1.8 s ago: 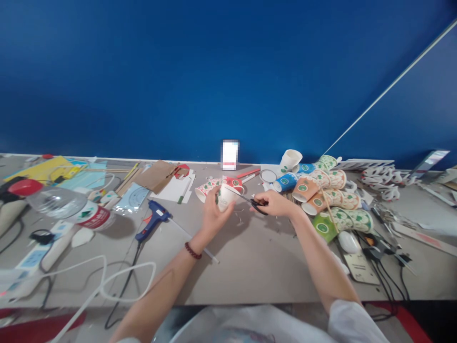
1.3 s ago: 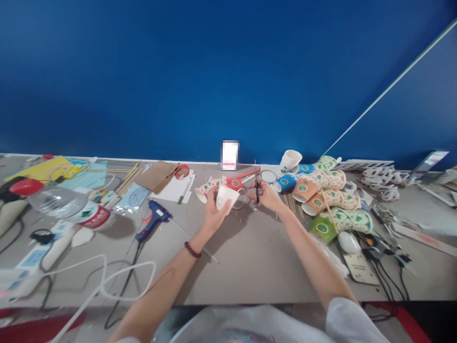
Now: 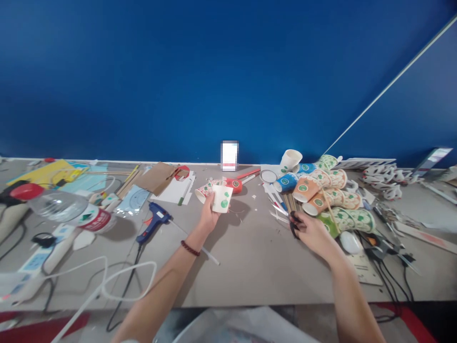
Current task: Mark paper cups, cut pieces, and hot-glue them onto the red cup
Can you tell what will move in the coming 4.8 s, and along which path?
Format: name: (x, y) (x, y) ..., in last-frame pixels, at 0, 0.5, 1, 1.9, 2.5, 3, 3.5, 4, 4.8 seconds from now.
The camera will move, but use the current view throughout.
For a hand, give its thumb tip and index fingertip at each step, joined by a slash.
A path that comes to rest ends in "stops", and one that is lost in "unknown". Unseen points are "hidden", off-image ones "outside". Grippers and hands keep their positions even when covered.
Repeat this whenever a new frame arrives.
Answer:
white paper cup with green print: (222, 199) (223, 195) (228, 191) (223, 197) (225, 201) (228, 203) (229, 198) stops
black-handled scissors: (293, 218) (294, 230) (281, 217) (268, 206) (256, 215) (254, 215) (253, 207) stops
white paper cup rim ring: (281, 218) (286, 230) stops
left hand: (215, 191)/(222, 191) (215, 191)/(219, 190) (221, 193)/(222, 187) (214, 194)/(211, 185) (215, 201)/(212, 190) (219, 207)/(217, 191) (225, 200)/(216, 188) stops
right hand: (291, 228)/(290, 222) (296, 243)/(297, 240) (278, 229)/(284, 227) (267, 215)/(278, 217) (255, 224)/(267, 225) (253, 224)/(266, 226) (254, 217)/(264, 219) (254, 216)/(265, 218) (253, 216)/(267, 215)

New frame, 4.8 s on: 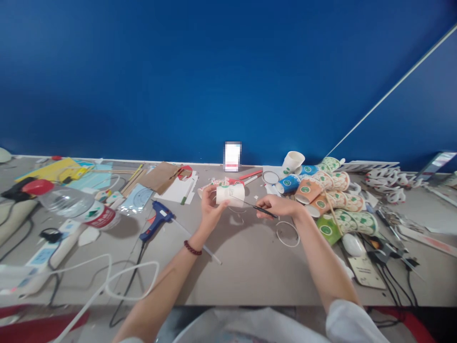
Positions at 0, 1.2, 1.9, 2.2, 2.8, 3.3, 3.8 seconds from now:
left hand: (229, 200)/(217, 188) (231, 202)/(219, 189) (230, 201)/(219, 189) (225, 195)/(214, 185) (218, 193)/(216, 186) (223, 196)/(221, 187) (224, 197)/(222, 186)

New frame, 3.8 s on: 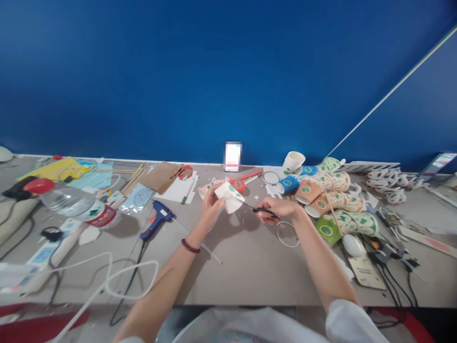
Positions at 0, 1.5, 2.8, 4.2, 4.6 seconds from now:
black-handled scissors: (256, 209) (254, 208) (259, 204) (257, 188) (257, 187)
left hand: (225, 197)/(222, 186) (233, 203)/(227, 190) (219, 194)/(216, 181) (234, 202)/(232, 190) (233, 202)/(230, 190)
right hand: (256, 215)/(264, 220) (254, 216)/(266, 219) (261, 210)/(265, 218) (243, 203)/(251, 197) (243, 200)/(250, 195)

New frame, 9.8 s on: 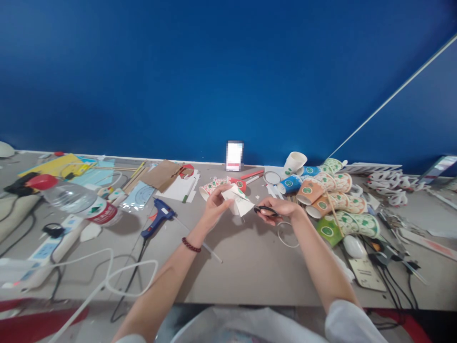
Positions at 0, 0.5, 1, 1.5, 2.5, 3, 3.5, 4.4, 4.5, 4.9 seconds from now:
white paper cup with green print: (239, 200) (240, 203) (238, 203) (238, 203) (232, 191) (236, 196) (233, 196) (228, 197) (228, 195) (237, 198)
black-handled scissors: (257, 208) (257, 208) (256, 209) (255, 209) (263, 183) (262, 185) (257, 189) (245, 202) (248, 199) (264, 183)
left hand: (232, 200)/(231, 189) (235, 202)/(234, 190) (233, 201)/(232, 190) (233, 201)/(232, 191) (230, 197)/(223, 185) (236, 203)/(235, 193) (235, 202)/(234, 193) (233, 201)/(231, 192) (234, 201)/(229, 189) (230, 196)/(227, 187)
right hand: (260, 212)/(266, 220) (259, 212)/(264, 220) (258, 213)/(264, 221) (258, 213)/(264, 220) (253, 195)/(258, 191) (247, 194)/(255, 191) (242, 198)/(251, 195) (234, 209)/(241, 200) (236, 207)/(242, 198) (252, 196)/(256, 189)

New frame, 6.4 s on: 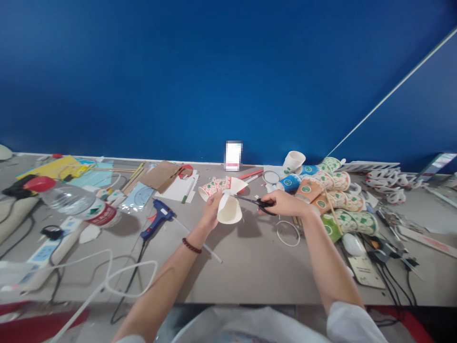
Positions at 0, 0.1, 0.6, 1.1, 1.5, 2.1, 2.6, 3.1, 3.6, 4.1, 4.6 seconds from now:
white paper cup with green print: (229, 209) (229, 209) (230, 210) (232, 217) (235, 225) (246, 205) (266, 187) (264, 171) stops
black-handled scissors: (258, 202) (258, 202) (258, 202) (260, 202) (265, 192) (258, 191) (278, 173) (278, 170) (252, 186) (251, 187) (248, 187)
small white cut paper piece: (238, 185) (238, 185) (239, 186) hidden hidden hidden hidden hidden (235, 198) stops
right hand: (262, 211)/(260, 213) (262, 211)/(260, 213) (263, 210)/(261, 213) (265, 208)/(263, 214) (262, 206)/(266, 201) (260, 200)/(262, 195) (277, 185)/(279, 181) (270, 181)/(274, 178) (243, 199)/(247, 192) (242, 199)/(246, 191) (239, 200)/(242, 193)

